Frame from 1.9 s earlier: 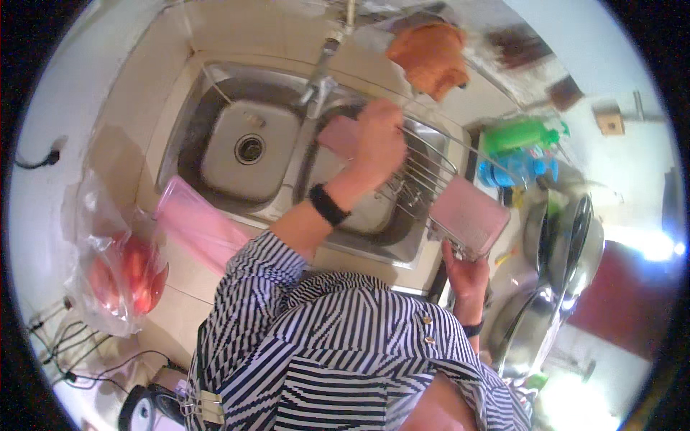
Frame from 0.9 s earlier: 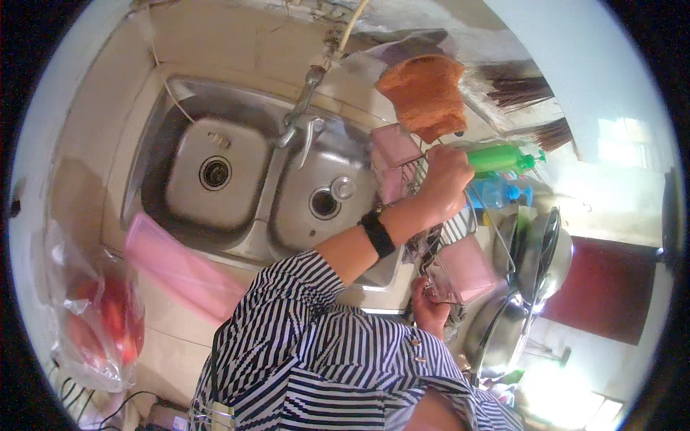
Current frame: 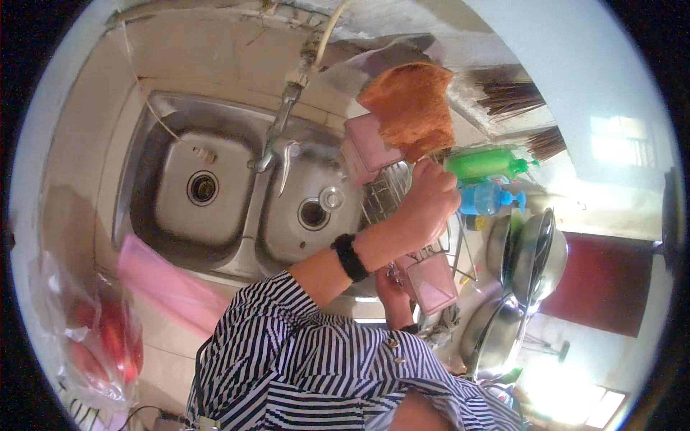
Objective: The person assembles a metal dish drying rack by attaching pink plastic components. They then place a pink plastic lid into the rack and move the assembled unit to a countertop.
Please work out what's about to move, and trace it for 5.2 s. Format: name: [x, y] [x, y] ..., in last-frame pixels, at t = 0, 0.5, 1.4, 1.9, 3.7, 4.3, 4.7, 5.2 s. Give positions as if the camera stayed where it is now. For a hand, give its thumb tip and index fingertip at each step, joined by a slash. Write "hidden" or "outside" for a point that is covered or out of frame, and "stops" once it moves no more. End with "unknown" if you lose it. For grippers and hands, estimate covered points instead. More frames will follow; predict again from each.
metal wire dish rack with pink holders: [399, 210] [396, 221] [391, 229] [394, 233] [405, 230] [413, 222] [415, 228] [416, 227]
left hand: [446, 214]/[451, 206] [452, 232]/[449, 228] [437, 232]/[439, 229] [440, 237]/[443, 229] [457, 228]/[459, 222] [453, 232]/[458, 220] [456, 237]/[463, 226] [456, 234]/[461, 226]
right hand: [404, 259]/[394, 251] [400, 256]/[389, 249] [384, 283]/[390, 267] [383, 289]/[392, 272] [396, 289]/[402, 274] unknown

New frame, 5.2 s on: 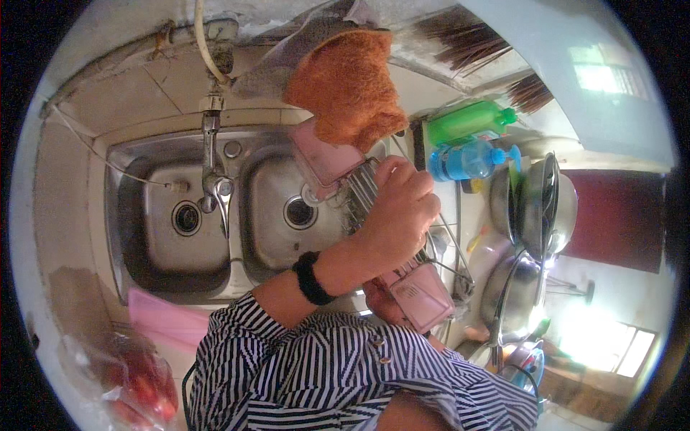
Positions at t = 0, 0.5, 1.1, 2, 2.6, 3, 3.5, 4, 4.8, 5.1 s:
metal wire dish rack with pink holders: [374, 222] [373, 222] [376, 224] [372, 210] [356, 205] [348, 182] [316, 194] [289, 213] [271, 200] [273, 195]
small dark tap handle: hidden hidden hidden [397, 113] [397, 113] [397, 113] [397, 113] [397, 113] [397, 113] [423, 114]
left hand: [423, 222]/[426, 214] [427, 225]/[427, 215] [430, 223]/[430, 216] [401, 197]/[404, 192] [380, 203]/[364, 192] [386, 183]/[366, 176] [341, 183]/[327, 179] [288, 189]/[277, 181] [271, 182]/[267, 173] [276, 172]/[272, 164]

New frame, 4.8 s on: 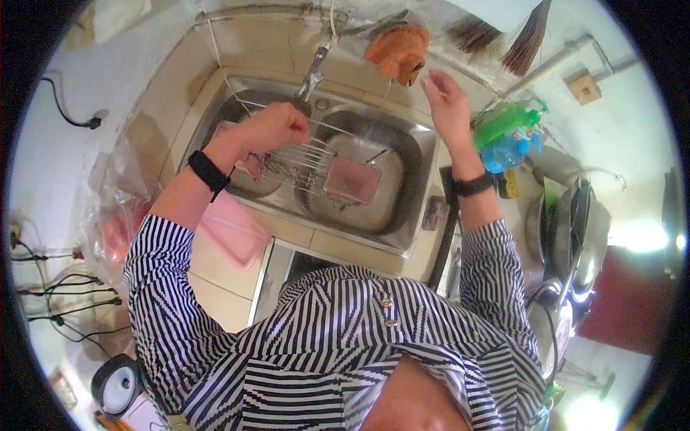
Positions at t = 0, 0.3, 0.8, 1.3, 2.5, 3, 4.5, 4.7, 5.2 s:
metal wire dish rack with pink holders: [300, 159] [302, 157] [303, 161] [299, 165] [306, 159] [338, 148] [359, 121] [352, 115] [348, 115]
long pink plastic lid (tray): [224, 224] [224, 224] [224, 224] [224, 224] [233, 214] [245, 216] [290, 257] [294, 251] [326, 238]
small dark tap handle: [416, 68] [422, 63] [449, 53] stops
left hand: [302, 140]/[300, 136] [308, 134]/[305, 130] [310, 131]/[308, 126] [308, 129]/[307, 122] [235, 243]/[227, 248] [246, 243]/[239, 243] [265, 288]/[263, 282] [264, 282]/[261, 274] [290, 253]/[291, 249]
right hand: [424, 81]/[430, 75] [415, 67]/[419, 62] [388, 109]/[388, 98] [371, 131]/[366, 122] [336, 120]/[339, 128] [367, 106]/[374, 114] [362, 63]/[361, 65] [355, 60]/[357, 64] [355, 63]/[358, 68]

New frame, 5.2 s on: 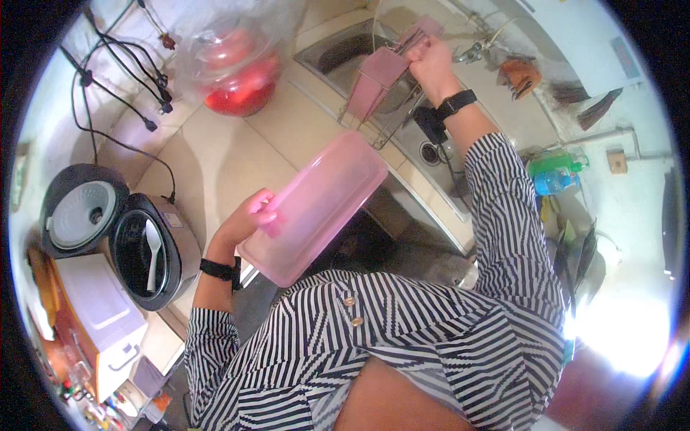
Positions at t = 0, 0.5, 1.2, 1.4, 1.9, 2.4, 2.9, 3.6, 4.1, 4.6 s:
metal wire dish rack with pink holders: [388, 82] [390, 91] [346, 87] [352, 81] [368, 78] [368, 78] [291, 72] [301, 99] [290, 97] [302, 99]
long pink plastic lid (tray): [315, 207] [287, 212] [190, 212] [185, 187] [286, 68] [457, 74] [459, 129] [436, 152] [434, 159] [440, 148]
left hand: [276, 212]/[278, 206] [250, 229]/[249, 223] [178, 279]/[171, 270] [169, 271]/[160, 260] [239, 146]/[223, 124] [433, 141]/[424, 122] [271, 77]/[280, 81] [233, 122]/[234, 126] [228, 110]/[230, 117] [210, 82]/[208, 67]
right hand: [425, 34]/[426, 42] [424, 40]/[432, 49] [340, 49]/[338, 51] [325, 53]/[330, 49] [379, 138]/[356, 117] [485, 173]/[478, 168] [505, 178]/[499, 178] [493, 181]/[486, 182] [493, 188]/[486, 185] [495, 187]/[490, 185]

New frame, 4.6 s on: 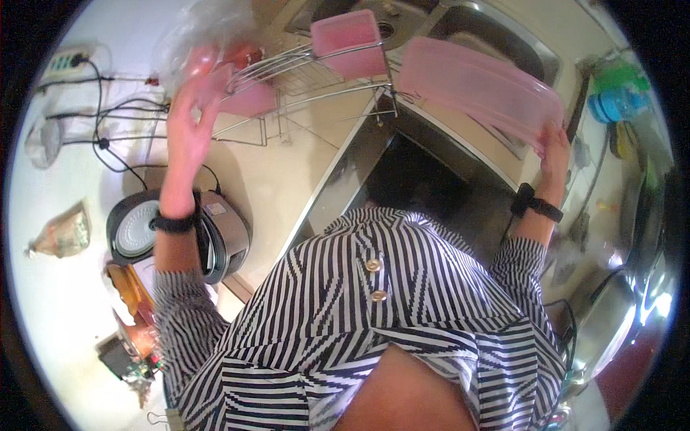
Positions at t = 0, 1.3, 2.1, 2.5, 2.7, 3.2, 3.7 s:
metal wire dish rack with pink holders: [302, 78] [289, 71] [275, 90] [295, 89] [300, 84] [307, 70] [306, 65]
long pink plastic lid (tray): [482, 89] [486, 84] [481, 92] [482, 96] [483, 100] [489, 111] [459, 106]
left hand: [216, 94]/[210, 83] [270, 55]/[297, 34] [271, 38]/[271, 38] [275, 26]/[273, 34] [280, 13]/[274, 25] outside/[272, 13] [268, 0]/[273, 12]
right hand: [550, 122]/[545, 122] [550, 136]/[546, 138] [542, 143]/[538, 143] [541, 145]/[534, 146] [540, 151]/[533, 151] [541, 164]/[534, 165] [509, 153]/[503, 151]

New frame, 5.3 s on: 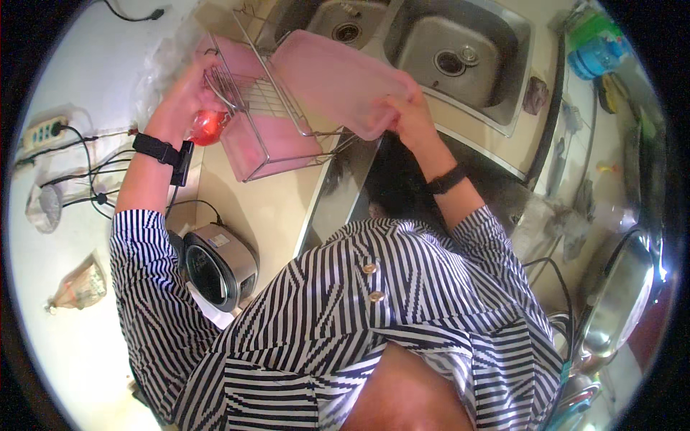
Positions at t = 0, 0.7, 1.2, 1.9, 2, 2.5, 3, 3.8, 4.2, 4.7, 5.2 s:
metal wire dish rack with pink holders: [264, 108] [270, 94] [259, 83] [247, 68] [246, 68] [240, 63] [232, 63] [234, 56] [220, 52] [214, 56] [215, 65]
long pink plastic lid (tray): [343, 84] [413, 101] [429, 136] [425, 105] [426, 110] [405, 127] [379, 134] [369, 125] [382, 131] [387, 129] [365, 137]
left hand: [220, 56]/[231, 62] [229, 29]/[234, 35] [214, 17]/[217, 30] [195, 15]/[196, 27] [194, 15]/[194, 26] [184, 16]/[189, 24] [173, 15]/[174, 27] [173, 4]/[180, 16] [163, 6]/[169, 18] [153, 16]/[155, 31] [160, 20]/[167, 29]
right hand: [385, 98]/[391, 75] [472, 127]/[477, 108] [484, 179]/[492, 160] [484, 147]/[490, 127] [484, 150]/[489, 130] [466, 164]/[468, 142] [441, 168]/[444, 144] [427, 160]/[429, 139] [445, 168]/[448, 145] [445, 168]/[449, 147] [429, 171]/[431, 148]

